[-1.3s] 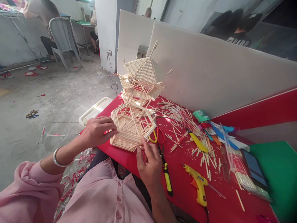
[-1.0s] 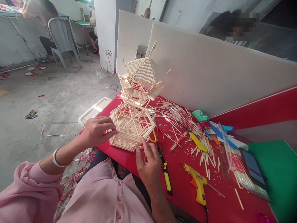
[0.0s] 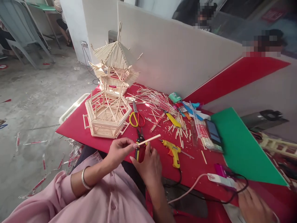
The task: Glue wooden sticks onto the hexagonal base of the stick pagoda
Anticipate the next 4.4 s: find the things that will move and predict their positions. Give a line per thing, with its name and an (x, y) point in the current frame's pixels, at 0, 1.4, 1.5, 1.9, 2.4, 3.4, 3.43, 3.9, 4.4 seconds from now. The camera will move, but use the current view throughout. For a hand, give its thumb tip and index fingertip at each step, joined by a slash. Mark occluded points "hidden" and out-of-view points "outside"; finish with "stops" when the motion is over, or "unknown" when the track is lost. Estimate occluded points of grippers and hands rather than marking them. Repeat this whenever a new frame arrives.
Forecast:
thin wooden stick: (145, 141) (151, 135) (151, 136) (149, 136) (152, 137) (148, 137) (148, 137) (141, 138) (141, 130)
black and yellow cutting pliers: (139, 144) (153, 152) (152, 153) (152, 153) (162, 159) (149, 154) (149, 154) (161, 161) (160, 161)
left hand: (140, 145)/(135, 148) (144, 138)/(144, 139) (145, 138)/(143, 143) (144, 139)/(140, 147) (147, 139)/(146, 144) (141, 140)/(139, 147) (141, 140)/(139, 147) (143, 136)/(142, 139) (144, 133)/(141, 125)
right hand: (134, 154)/(147, 141) (145, 164)/(145, 143) (146, 165)/(147, 143) (146, 165)/(146, 144) (154, 175)/(148, 164) (146, 165)/(146, 146) (146, 165)/(146, 146) (157, 178)/(146, 163) (160, 181)/(141, 164)

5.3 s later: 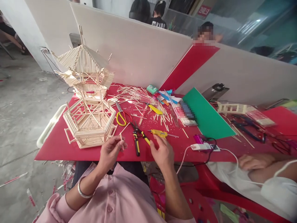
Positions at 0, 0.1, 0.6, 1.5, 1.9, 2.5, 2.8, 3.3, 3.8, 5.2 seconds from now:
thin wooden stick: (122, 140) (123, 141) (123, 142) (122, 142) (122, 143) (116, 148) (121, 149) (106, 142) (90, 134) (93, 129)
scissors with yellow and red handles: (122, 115) (122, 115) (122, 115) (131, 103) (132, 121) (134, 164) (141, 145) (120, 121) (118, 116) (118, 116)
left hand: (124, 140)/(123, 141) (125, 141)/(124, 140) (125, 143)/(125, 145) (123, 144)/(123, 142) (121, 143)/(122, 145) (118, 150)/(121, 153) (119, 149)/(121, 150) (79, 143)/(89, 139) (86, 135)/(76, 128) (82, 129)/(85, 117)
right hand: (152, 141)/(152, 135) (160, 142)/(160, 139) (142, 133)/(141, 132) (124, 104)/(126, 101) unknown

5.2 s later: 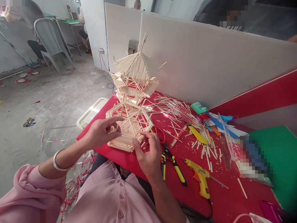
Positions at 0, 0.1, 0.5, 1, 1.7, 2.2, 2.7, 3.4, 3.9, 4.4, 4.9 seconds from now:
left hand: (118, 131)/(123, 121) (118, 131)/(123, 121) (118, 131)/(123, 121) (118, 132)/(122, 120) (121, 147)/(125, 143) (120, 147)/(125, 141) (117, 144)/(128, 138) (118, 138)/(126, 138) (117, 138)/(127, 136) stops
right hand: (136, 139)/(139, 134) (136, 139)/(139, 134) (135, 137)/(136, 130) (131, 135)/(130, 128) (131, 136)/(130, 129) (130, 136)/(130, 129) (130, 136)/(129, 128) (147, 138)/(142, 130) (141, 140)/(137, 137) (140, 140)/(136, 139) (139, 141)/(135, 139)

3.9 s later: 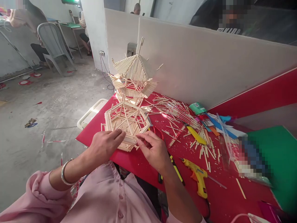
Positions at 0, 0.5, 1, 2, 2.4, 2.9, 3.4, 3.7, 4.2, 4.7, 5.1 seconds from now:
right hand: (138, 139)/(135, 136) (137, 139)/(133, 139) (136, 140)/(133, 139) (136, 141)/(132, 139) (138, 139)/(136, 139) (142, 156)/(151, 168) (140, 157)/(140, 163) (139, 158)/(139, 163) stops

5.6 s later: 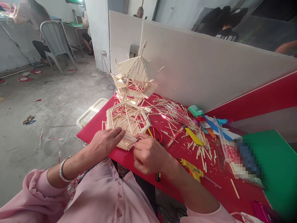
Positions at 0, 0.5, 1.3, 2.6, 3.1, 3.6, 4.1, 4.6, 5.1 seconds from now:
thin wooden stick: (130, 136) (130, 136) (121, 139) stops
yellow hot glue gun: (194, 170) (194, 170) (194, 170) (178, 153) (164, 142) (144, 138) stops
left hand: (116, 135)/(124, 134) (117, 135)/(124, 133) (117, 155)/(124, 152) (114, 150)/(114, 143) (108, 147)/(107, 144) (115, 142)/(110, 136) stops
right hand: (136, 156)/(139, 159) (136, 156)/(138, 159) (198, 185)/(200, 182) (172, 162)/(175, 165) (147, 147)/(165, 152) (144, 139)/(149, 138) (144, 138)/(147, 139) (145, 138)/(147, 137) (146, 139)/(148, 142)

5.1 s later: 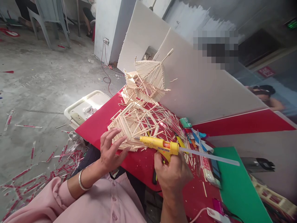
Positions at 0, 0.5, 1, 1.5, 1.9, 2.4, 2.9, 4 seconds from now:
yellow hot glue gun: (162, 147) (161, 146) (161, 146) (159, 148) (159, 148) (175, 152) (179, 153) (179, 154)
right hand: (162, 148)/(166, 152) (161, 146)/(167, 147) (160, 146)/(166, 148) (161, 148)/(165, 155) (162, 148)/(165, 155) (171, 151)/(178, 158) (177, 155)/(182, 158) (178, 156)/(181, 161)

